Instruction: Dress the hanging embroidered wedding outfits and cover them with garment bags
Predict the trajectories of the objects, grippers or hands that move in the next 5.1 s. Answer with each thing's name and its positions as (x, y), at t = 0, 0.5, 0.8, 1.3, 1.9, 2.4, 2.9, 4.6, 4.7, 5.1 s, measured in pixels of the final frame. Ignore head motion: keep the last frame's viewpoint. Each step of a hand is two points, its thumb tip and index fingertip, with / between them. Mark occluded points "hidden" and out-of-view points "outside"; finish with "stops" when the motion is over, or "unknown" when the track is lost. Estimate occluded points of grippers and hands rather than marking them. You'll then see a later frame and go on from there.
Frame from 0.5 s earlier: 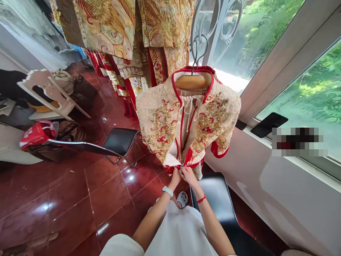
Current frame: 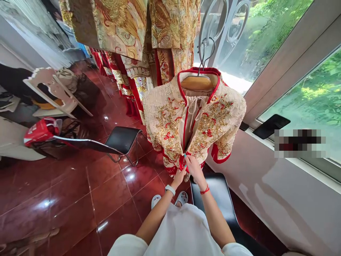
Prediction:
right hand: (186, 157)/(186, 160) (193, 154)/(188, 154) (195, 156)/(190, 153) (194, 162)/(190, 150) (190, 154)/(189, 154) (193, 154)/(191, 152) (198, 158)/(191, 153) (185, 153)/(190, 157) (185, 152)/(190, 156) (188, 157)/(192, 160)

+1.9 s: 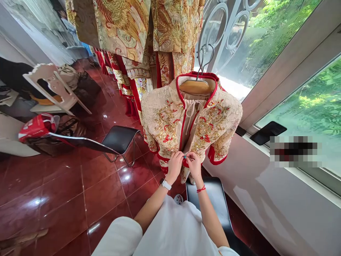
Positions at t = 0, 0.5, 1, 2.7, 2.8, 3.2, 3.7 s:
left hand: (182, 156)/(185, 156) (184, 157)/(187, 155) (188, 165)/(191, 165) (181, 161)/(181, 162) (181, 160)/(181, 161) (182, 158)/(177, 155) (181, 157)/(183, 156)
right hand: (186, 156)/(185, 157) (190, 157)/(188, 155) (194, 161)/(188, 156) (182, 155)/(186, 160) (181, 155)/(186, 159) (184, 160)/(188, 164) (183, 157)/(187, 162)

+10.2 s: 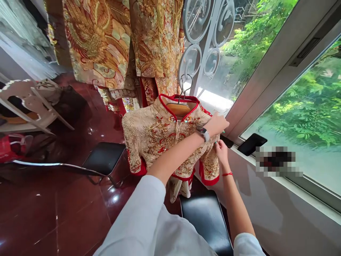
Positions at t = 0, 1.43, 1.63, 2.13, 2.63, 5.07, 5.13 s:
right hand: (217, 143)/(217, 141) (136, 115)/(138, 115) (136, 109)/(137, 111) (181, 172)/(175, 165) (190, 173)/(191, 175) (201, 169)/(203, 165) (200, 163)/(204, 158)

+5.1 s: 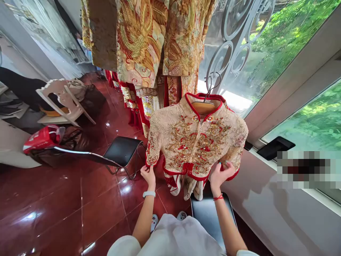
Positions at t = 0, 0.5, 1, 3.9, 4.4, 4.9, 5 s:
cream and gold embroidered jacket with red trim: (197, 141) (196, 142) (196, 141) (189, 146) (191, 144) stops
left hand: (153, 164)/(148, 162) (151, 158)/(151, 159) (164, 160)/(163, 164) unknown
right hand: (219, 161)/(222, 157) (162, 108)/(163, 110) (149, 115)/(149, 118) (197, 119)/(194, 130) (194, 128)/(197, 137) (194, 137)/(197, 145) (195, 144)/(197, 151)

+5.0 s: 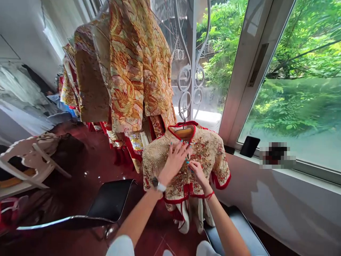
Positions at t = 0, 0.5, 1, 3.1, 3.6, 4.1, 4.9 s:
cream and gold embroidered jacket with red trim: (186, 166) (187, 168) (187, 167) hidden hidden hidden outside
left hand: (180, 159)/(186, 154) (183, 167)/(182, 162) (169, 183)/(173, 185) (151, 172)/(149, 173) (149, 167)/(144, 164) unknown
right hand: (188, 164)/(192, 170) (190, 192)/(197, 197) (209, 199)/(214, 209) unknown

